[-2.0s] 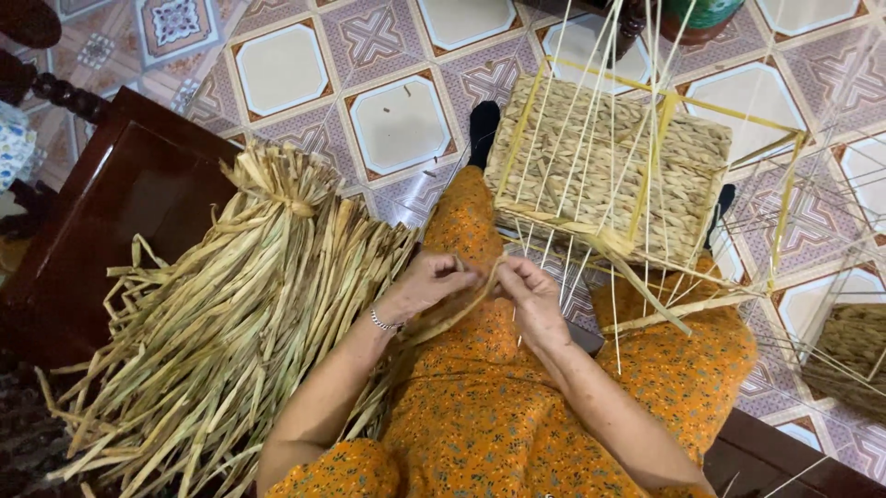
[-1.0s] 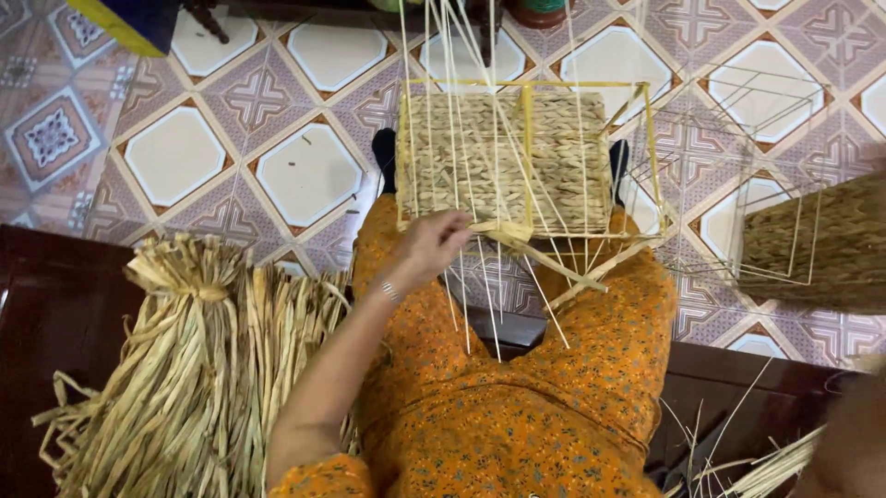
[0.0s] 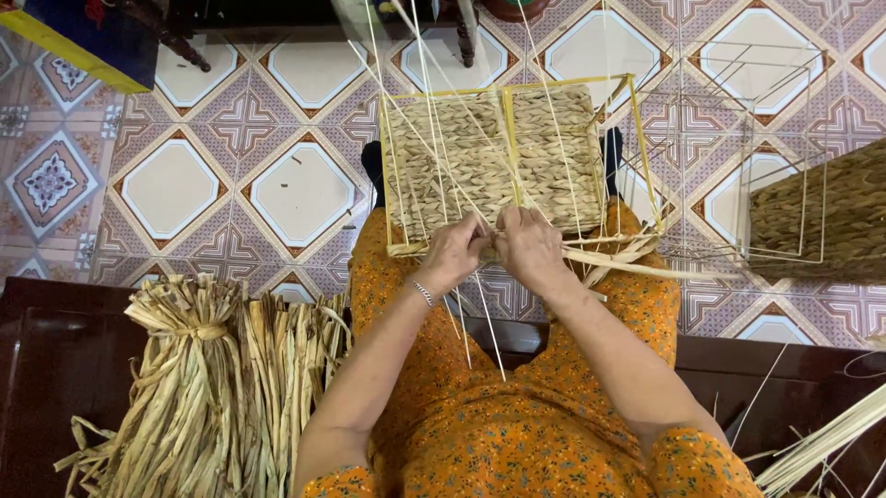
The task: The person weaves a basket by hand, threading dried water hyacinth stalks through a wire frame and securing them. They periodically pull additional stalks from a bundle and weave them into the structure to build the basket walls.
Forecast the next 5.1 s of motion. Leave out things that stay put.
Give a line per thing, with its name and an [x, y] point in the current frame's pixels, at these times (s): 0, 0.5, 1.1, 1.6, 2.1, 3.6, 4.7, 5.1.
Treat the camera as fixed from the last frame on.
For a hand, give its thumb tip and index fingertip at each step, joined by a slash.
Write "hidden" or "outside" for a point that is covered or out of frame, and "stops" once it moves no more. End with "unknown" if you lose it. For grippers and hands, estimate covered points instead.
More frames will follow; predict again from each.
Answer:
dried water hyacinth stalk: [616, 266] [613, 268] [631, 271] [652, 288] [625, 288] [554, 276] [598, 165] [597, 176]
left hand: [489, 242]/[485, 239] [482, 235]/[478, 225] [496, 237]/[507, 232] [505, 255]/[519, 237] [497, 240]/[504, 241] [511, 230]/[497, 201] [511, 230]/[500, 214] [517, 236]/[507, 231]
right hand: [501, 234]/[510, 227] [498, 223]/[492, 215] [526, 243]/[537, 228] [539, 231]/[539, 217] [516, 235]/[511, 228] [551, 286]/[563, 252] [538, 231]/[530, 231] [520, 203]/[525, 184]

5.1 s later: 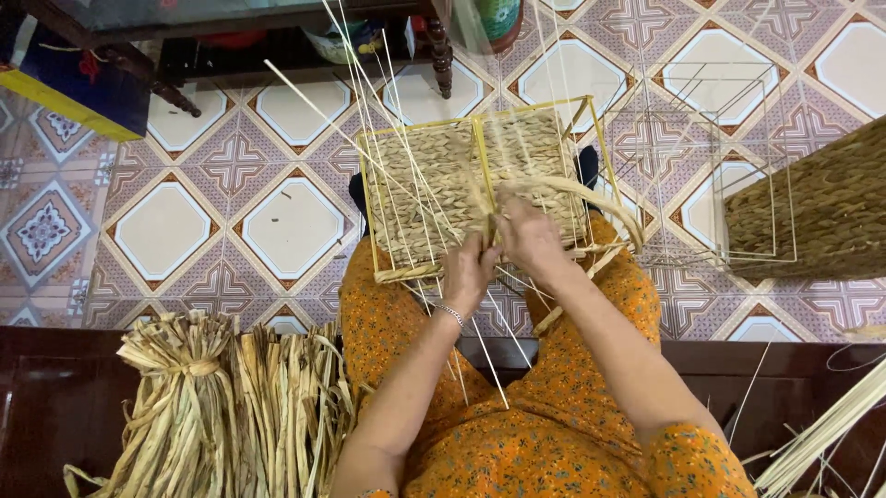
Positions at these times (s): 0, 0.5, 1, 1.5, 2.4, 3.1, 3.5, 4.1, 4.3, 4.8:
dried water hyacinth stalk: [565, 185] [547, 177] [539, 200] [553, 183] [524, 263] [518, 261] [514, 255] [612, 271] [612, 271] [620, 281]
left hand: [496, 249]/[486, 245] [483, 250]/[470, 225] [487, 248]/[486, 249] [488, 263]/[493, 259] [489, 267]/[491, 255] [491, 265]/[500, 247] [499, 266]/[500, 253] [493, 260]/[495, 255] [490, 251]/[493, 243] [509, 260]/[510, 253]
right hand: [493, 217]/[496, 198] [475, 224]/[477, 200] [483, 221]/[479, 206] [493, 210]/[502, 199] [509, 213]/[508, 218] [539, 237]/[526, 239] [518, 254]/[520, 272] [649, 282]/[650, 273] [649, 269]/[638, 260] [546, 267]/[551, 257]

